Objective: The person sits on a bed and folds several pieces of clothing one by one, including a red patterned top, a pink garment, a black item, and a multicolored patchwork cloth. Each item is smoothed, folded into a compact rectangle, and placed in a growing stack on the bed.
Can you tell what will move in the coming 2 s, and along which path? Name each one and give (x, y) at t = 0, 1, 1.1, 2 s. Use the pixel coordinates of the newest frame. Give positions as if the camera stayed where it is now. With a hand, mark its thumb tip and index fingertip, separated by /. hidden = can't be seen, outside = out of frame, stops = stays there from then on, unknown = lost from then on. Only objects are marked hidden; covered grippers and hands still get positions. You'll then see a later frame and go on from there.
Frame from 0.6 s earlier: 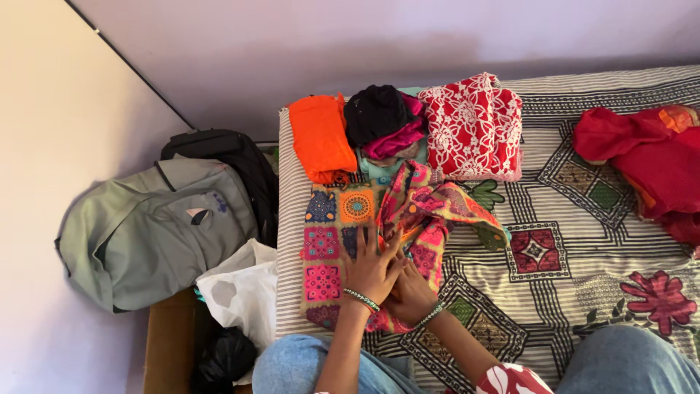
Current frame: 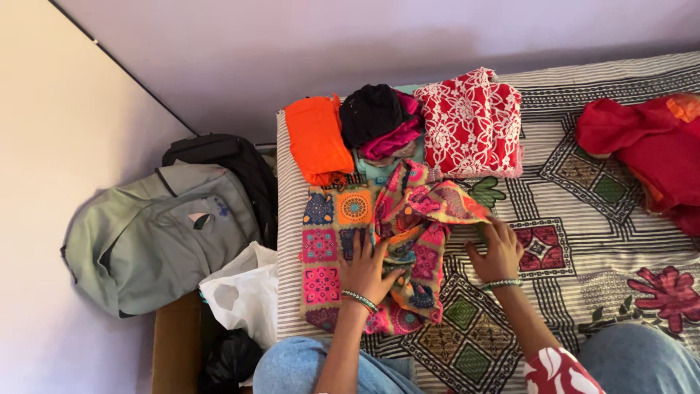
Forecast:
multicolored patchwork cloth: (383, 245) (382, 247) (381, 244) (400, 252)
left hand: (401, 271)/(385, 238) (371, 262)/(362, 239) (368, 267)/(363, 240) (399, 266)/(389, 237)
right hand: (469, 242)/(481, 223) (402, 259)/(407, 235) (426, 242)/(442, 228) (442, 243)/(462, 225)

